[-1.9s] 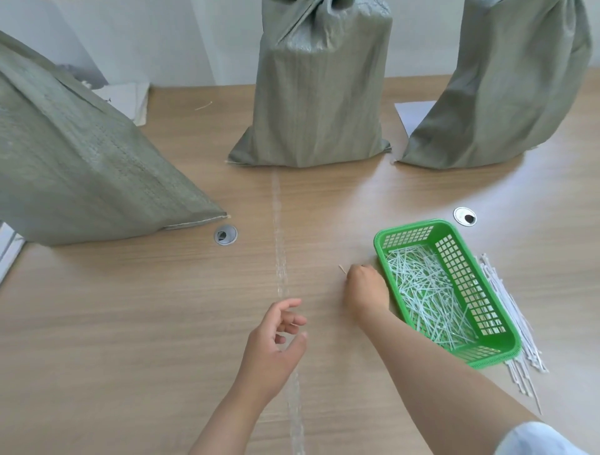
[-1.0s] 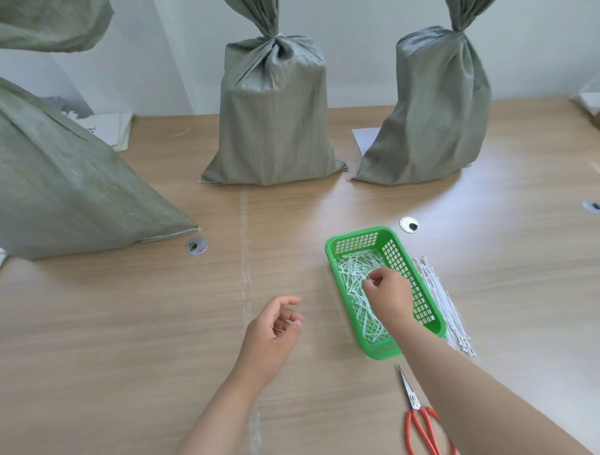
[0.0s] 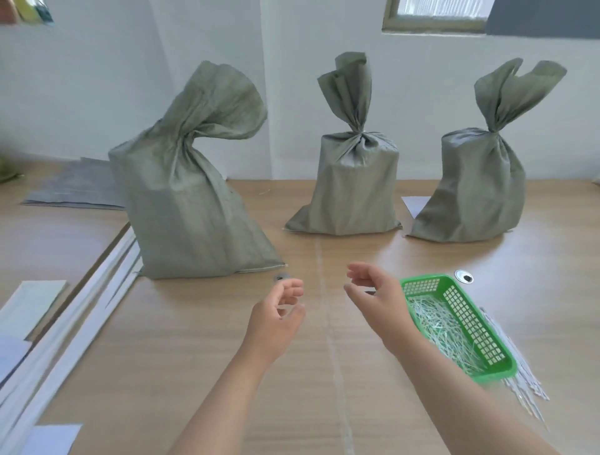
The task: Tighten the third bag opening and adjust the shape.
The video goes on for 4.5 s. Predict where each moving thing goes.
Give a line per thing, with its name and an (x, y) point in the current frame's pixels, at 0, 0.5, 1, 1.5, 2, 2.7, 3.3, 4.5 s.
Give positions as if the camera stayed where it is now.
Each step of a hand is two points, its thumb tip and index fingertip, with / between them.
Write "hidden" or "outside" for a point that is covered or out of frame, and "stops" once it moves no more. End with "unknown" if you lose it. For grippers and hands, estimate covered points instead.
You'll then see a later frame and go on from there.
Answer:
gray-green woven sack: (183, 192) (183, 192) (183, 192) (196, 194) (190, 195) (257, 268) (385, 333) (461, 367)
left hand: (303, 307)/(305, 286) (209, 271)/(205, 245) (142, 170)/(138, 147) (161, 143)/(157, 122) (161, 141)/(163, 142) (205, 189)/(198, 198) (394, 261)/(391, 266) (555, 316)/(523, 248)
right hand: (348, 288)/(348, 268) (257, 253)/(255, 231) (194, 167)/(203, 151) (188, 152)/(199, 148) (189, 158)/(190, 160) (286, 200)/(286, 211) (470, 283)/(458, 263) (570, 302)/(523, 298)

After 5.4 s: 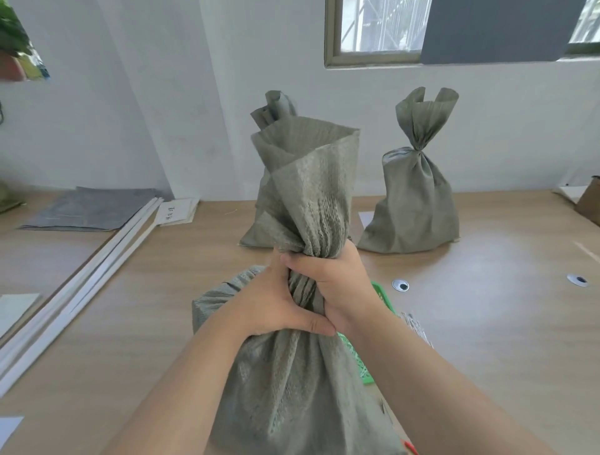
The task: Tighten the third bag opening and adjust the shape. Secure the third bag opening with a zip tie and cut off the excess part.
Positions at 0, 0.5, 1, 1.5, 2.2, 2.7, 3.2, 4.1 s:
gray-green woven sack: (295, 361) (287, 357) (297, 348) (299, 339) stops
left hand: (331, 331)/(322, 254) (309, 301)/(307, 307) (341, 276)/(322, 264) (334, 274)/(317, 264) (329, 273)/(313, 266) (328, 275)/(315, 268) (330, 273)/(315, 265) (322, 269)/(305, 285)
right hand: (285, 262)/(290, 233) (282, 243)/(290, 247) (349, 272)/(351, 256) (421, 339)/(419, 326) (438, 400)/(435, 400) (427, 397)/(432, 405) (425, 394)/(433, 401) (444, 385)/(439, 377)

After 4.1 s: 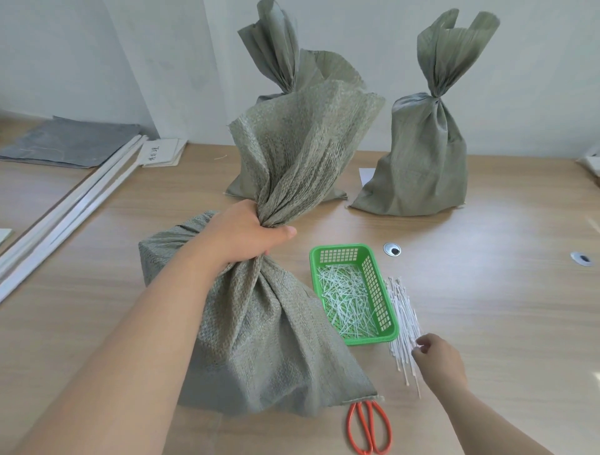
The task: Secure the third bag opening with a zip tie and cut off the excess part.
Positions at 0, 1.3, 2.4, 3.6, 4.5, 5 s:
gray-green woven sack: (258, 305) (236, 310) (234, 326) (228, 313) (226, 315) (213, 317)
white zip tie: (413, 336) (256, 211) hidden (241, 256) (236, 260) (240, 255)
left hand: (295, 228)/(272, 244) (264, 214)/(252, 228) (252, 229)/(247, 224) (272, 249)/(252, 232) (250, 237)/(253, 235) (242, 256)/(241, 246)
right hand: (419, 354)/(416, 346) (276, 224)/(266, 237) (267, 248)/(258, 232) (275, 260)/(268, 260) (244, 254)/(253, 275) (250, 258)/(248, 264)

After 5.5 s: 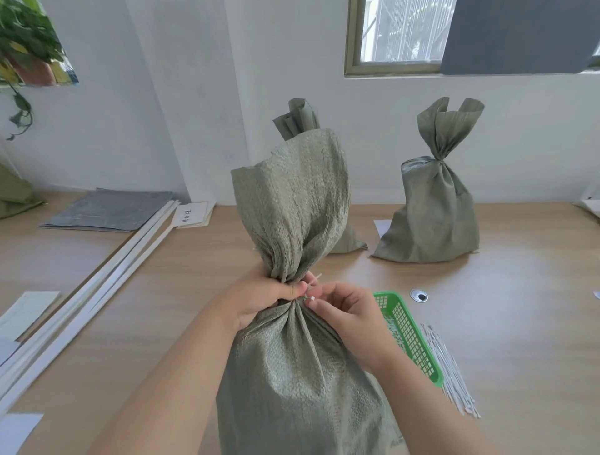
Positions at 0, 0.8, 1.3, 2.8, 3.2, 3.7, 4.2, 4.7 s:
gray-green woven sack: (295, 352) (287, 344) (286, 351) (293, 361) (295, 357) (293, 356) (293, 359) (292, 364)
white zip tie: (307, 293) (304, 286) (303, 291) (297, 305) (315, 302) (313, 304) stops
left hand: (306, 289)/(312, 284) (309, 276)/(300, 287) (309, 285)/(302, 291) (308, 265)/(307, 288) (315, 310)/(308, 306) (310, 312)/(284, 297) (304, 313)/(297, 307) (298, 307)/(299, 306)
right hand: (310, 300)/(307, 297) (312, 278)/(306, 280) (315, 285)/(305, 283) (310, 303)/(321, 318) (320, 303)/(322, 315) (317, 300)/(316, 312) (323, 304)/(324, 311) (333, 306)/(330, 311)

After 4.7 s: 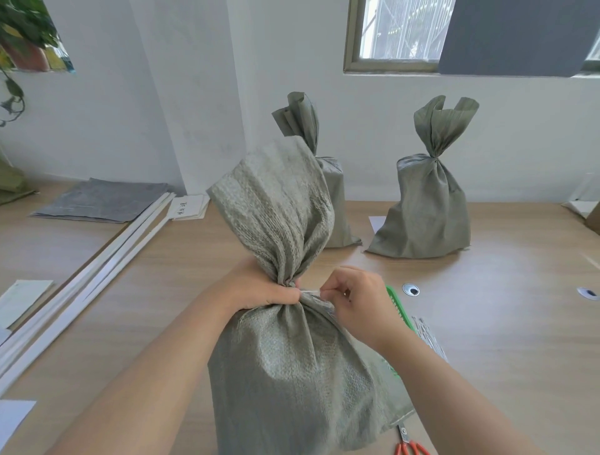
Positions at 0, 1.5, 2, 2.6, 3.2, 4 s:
red-handled scissors: (407, 445) (407, 445) (407, 445) (407, 445) outside (419, 348)
left hand: (295, 292)/(296, 292) (294, 291)/(299, 283) (297, 289)/(302, 286) (299, 285)/(304, 281) stops
right hand: (329, 293)/(326, 298) (322, 299)/(325, 286) (376, 349)/(375, 331) (398, 452)/(404, 427) (407, 454)/outside (414, 353)/(412, 341)

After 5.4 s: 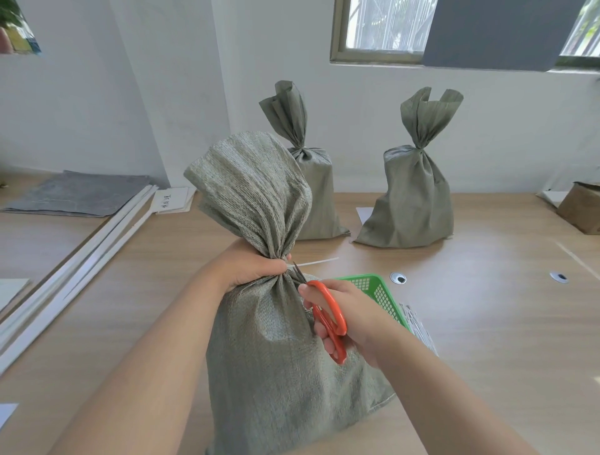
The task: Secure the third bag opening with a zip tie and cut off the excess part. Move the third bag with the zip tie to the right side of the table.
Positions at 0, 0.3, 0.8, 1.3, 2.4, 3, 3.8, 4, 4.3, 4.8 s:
gray-green woven sack: (277, 324) (277, 322) (277, 326) (277, 332) (288, 329) (290, 331) (278, 328) (269, 323) (268, 320) (243, 308)
red-handled scissors: (319, 305) (314, 300) (315, 310) (339, 313) (411, 438) (409, 440) (399, 442) stops
white zip tie: (292, 266) (293, 267) (296, 270) (290, 273) (291, 272) (293, 276) (282, 268) (280, 262) (279, 257) (256, 244)
left hand: (290, 266)/(290, 259) (291, 266)/(290, 260) (292, 269)/(291, 257) (291, 272)/(290, 260) (293, 271)/(292, 259) (294, 275)/(292, 261) (231, 319)/(214, 280) (245, 374)/(213, 323) (252, 370)/(222, 329) (218, 363)/(201, 326)
right hand: (300, 286)/(302, 301) (295, 283)/(298, 300) (297, 291)/(302, 311) (315, 293)/(318, 307) (408, 447)/(416, 439) (407, 434)/(415, 423) (321, 341)/(326, 301) (315, 339)/(326, 297) (307, 339)/(321, 302) (293, 344)/(310, 294)

